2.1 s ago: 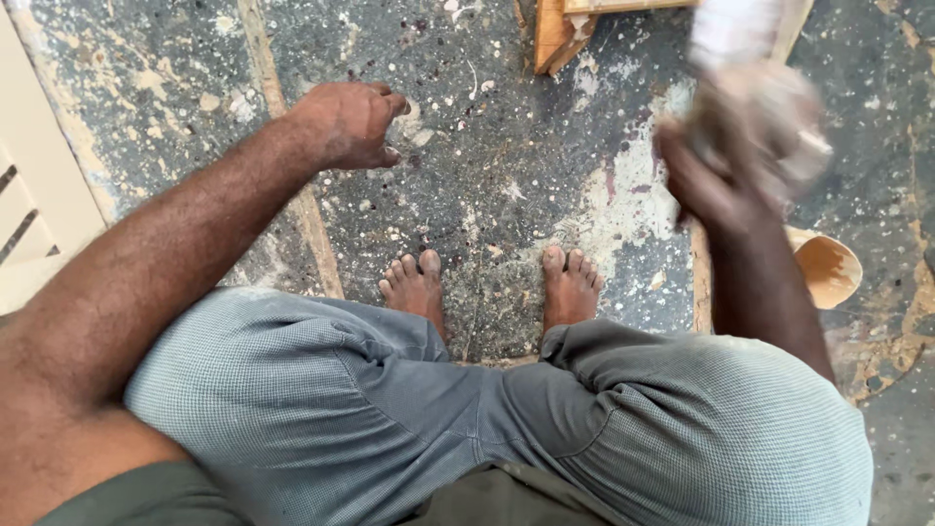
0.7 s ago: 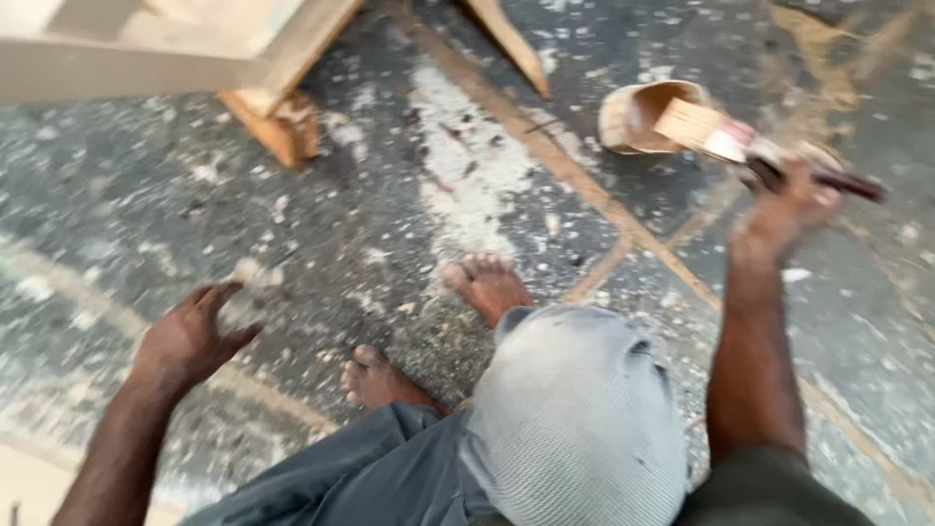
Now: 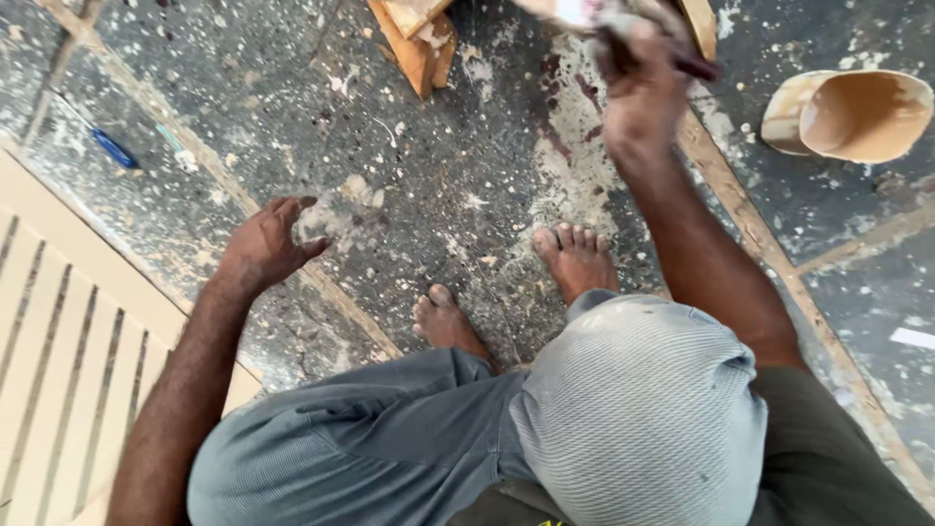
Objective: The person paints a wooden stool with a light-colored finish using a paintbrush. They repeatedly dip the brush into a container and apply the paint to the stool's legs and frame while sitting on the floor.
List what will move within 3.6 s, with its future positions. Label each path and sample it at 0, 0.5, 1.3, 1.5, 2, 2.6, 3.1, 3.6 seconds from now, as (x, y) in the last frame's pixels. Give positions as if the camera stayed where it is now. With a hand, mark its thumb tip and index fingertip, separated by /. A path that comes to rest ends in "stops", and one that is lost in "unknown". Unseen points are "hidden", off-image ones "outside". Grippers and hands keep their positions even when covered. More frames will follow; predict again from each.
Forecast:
paintbrush with dark red handle: (621, 22) (695, 31) (649, 43) (545, 31) (556, 16) (471, 48) (543, 27) (512, 34)
right hand: (643, 30)/(646, 14) (592, 1)/outside (615, 13)/(614, 3) (541, 54)/(555, 26) (550, 31)/(549, 22) (466, 82)/(460, 70) (534, 67)/(527, 58) (519, 75)/(517, 58)

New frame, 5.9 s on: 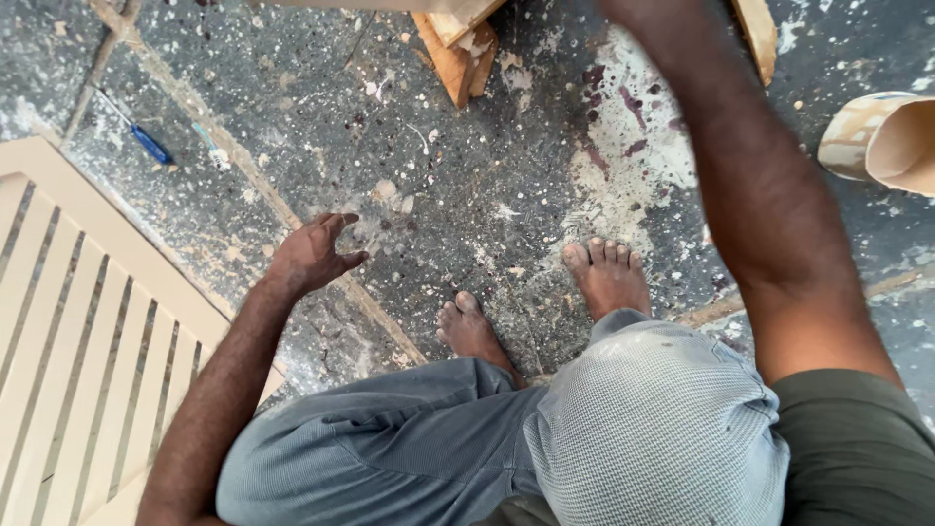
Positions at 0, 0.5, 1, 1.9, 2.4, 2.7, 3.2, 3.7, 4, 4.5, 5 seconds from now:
paintbrush with dark red handle: hidden (495, 22) (507, 5) outside outside outside outside outside outside outside outside
left hand: (369, 258)/(354, 218) (375, 253)/(364, 215) (375, 259)/(361, 217) (372, 255)/(359, 213) (322, 251)/(300, 226) (326, 251)/(305, 228) (332, 238)/(311, 217) stops

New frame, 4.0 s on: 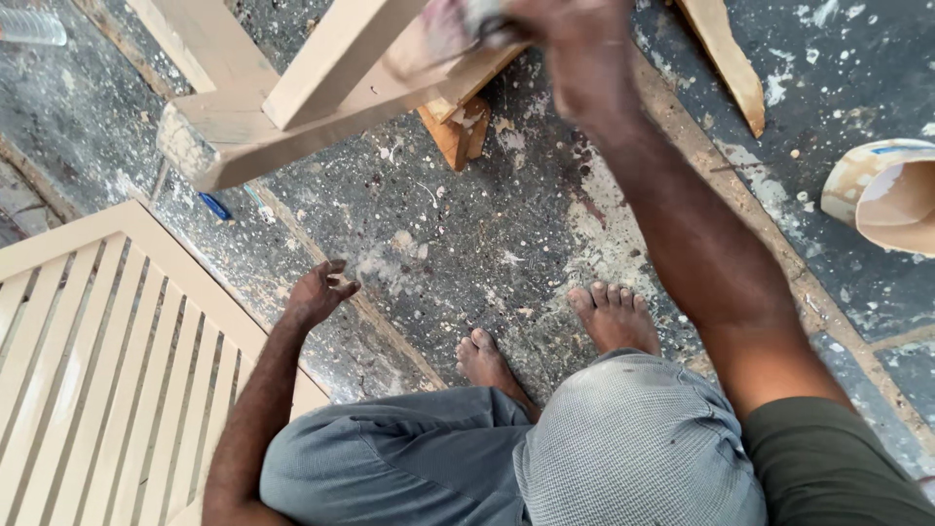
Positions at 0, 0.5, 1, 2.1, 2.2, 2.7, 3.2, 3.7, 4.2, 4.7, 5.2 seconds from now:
paintbrush with dark red handle: (485, 18) (491, 18) (511, 38) outside outside outside outside (535, 142) (524, 141) (516, 131) (511, 196)
left hand: (357, 286)/(343, 266) (360, 290)/(342, 269) (358, 286)/(341, 265) (372, 288)/(357, 263) (371, 284)/(357, 260) (365, 296)/(350, 270) (372, 293)/(355, 266) (373, 328)/(361, 294) (384, 317)/(376, 281) stops
right hand: (505, 6)/outside (511, 3)/outside (539, 15)/(538, 11) outside outside outside outside (548, 155)/(555, 141) (538, 153)/(547, 140) (529, 148)/(544, 122) (515, 220)/(518, 197)

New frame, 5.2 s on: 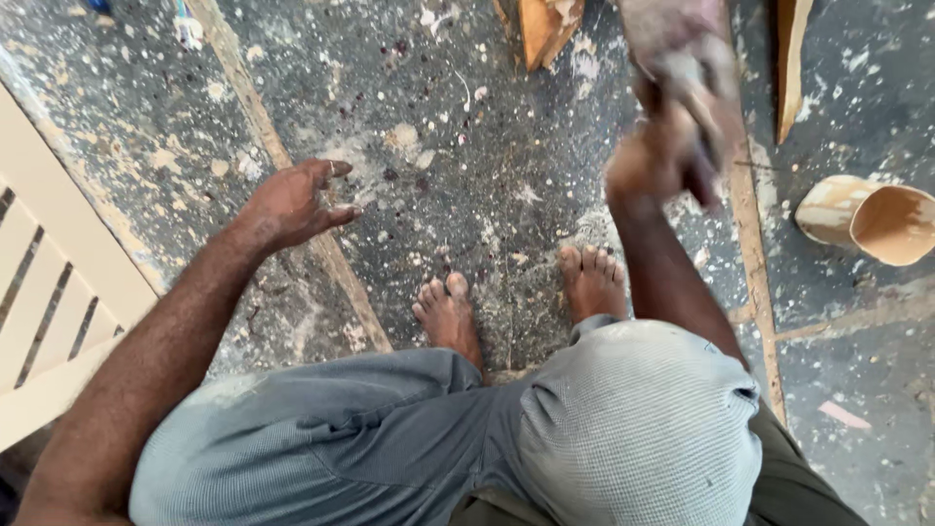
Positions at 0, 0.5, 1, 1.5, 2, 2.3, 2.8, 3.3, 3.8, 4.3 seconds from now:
paintbrush with dark red handle: (684, 76) (659, 27) (697, 41) (700, 46) (671, 53) (682, 41) (741, 55) (633, 62) (684, 40) (667, 37)
left hand: (358, 220)/(345, 173) (356, 219)/(342, 171) (359, 218)/(344, 170) (356, 217)/(342, 168) (356, 216)/(340, 168) (361, 218)/(344, 169) (358, 216)/(343, 167) (358, 218)/(343, 170) (362, 215)/(347, 170) (366, 198)/(350, 153)
right hand: (679, 104)/(684, 83) (668, 73)/(675, 55) (673, 92)/(676, 81) (695, 106)/(705, 96) (672, 106)/(671, 109) (669, 95)/(662, 101) (727, 112)/(723, 97) (644, 94)/(639, 82) (680, 92)/(666, 95) (667, 77)/(676, 55)

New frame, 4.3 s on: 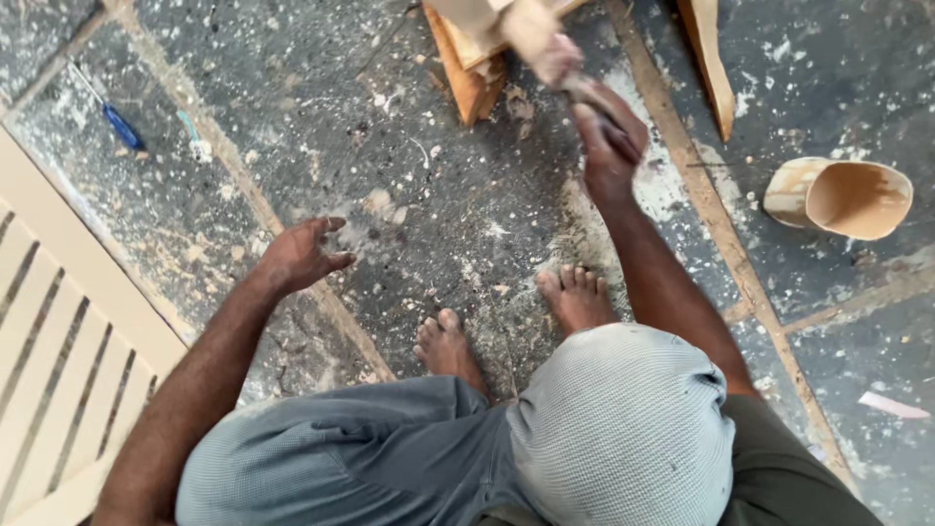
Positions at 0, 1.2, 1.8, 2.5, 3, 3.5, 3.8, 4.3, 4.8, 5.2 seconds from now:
paintbrush with dark red handle: (573, 80) (617, 32) (824, 29) outside outside outside outside hidden hidden hidden
left hand: (351, 263)/(336, 226) (362, 245)/(347, 215) (362, 244)/(347, 215) (369, 259)/(357, 225) (367, 270)/(358, 235) (367, 272)/(358, 236) (366, 269)/(356, 233) (366, 269)/(357, 233) (371, 263)/(364, 224) (371, 265)/(363, 226)
right hand: (583, 113)/(586, 93) (621, 54)/(616, 50) (813, 46)/(847, 16) outside outside unknown

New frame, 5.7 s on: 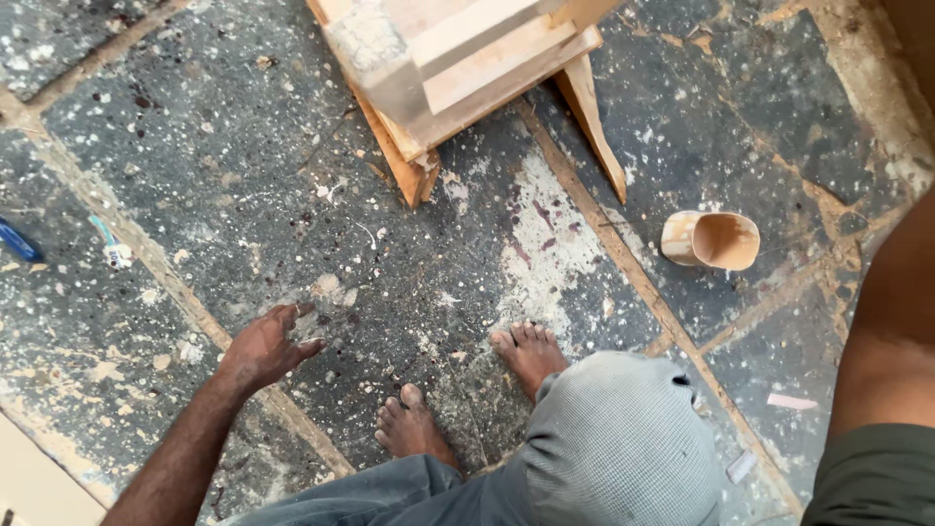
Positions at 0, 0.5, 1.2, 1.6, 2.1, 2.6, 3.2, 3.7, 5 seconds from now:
paintbrush with dark red handle: hidden hidden hidden hidden hidden (644, 58) (694, 104) (661, 75) (634, 78)
right hand: (519, 357)/(498, 333) (515, 352)/(498, 330) (504, 350)/(504, 327) (514, 354)/(499, 329) (523, 272)/(510, 251) (669, 95)/(686, 69) (653, 147)/(660, 127) (654, 110)/(658, 100) (629, 115)/(624, 110)

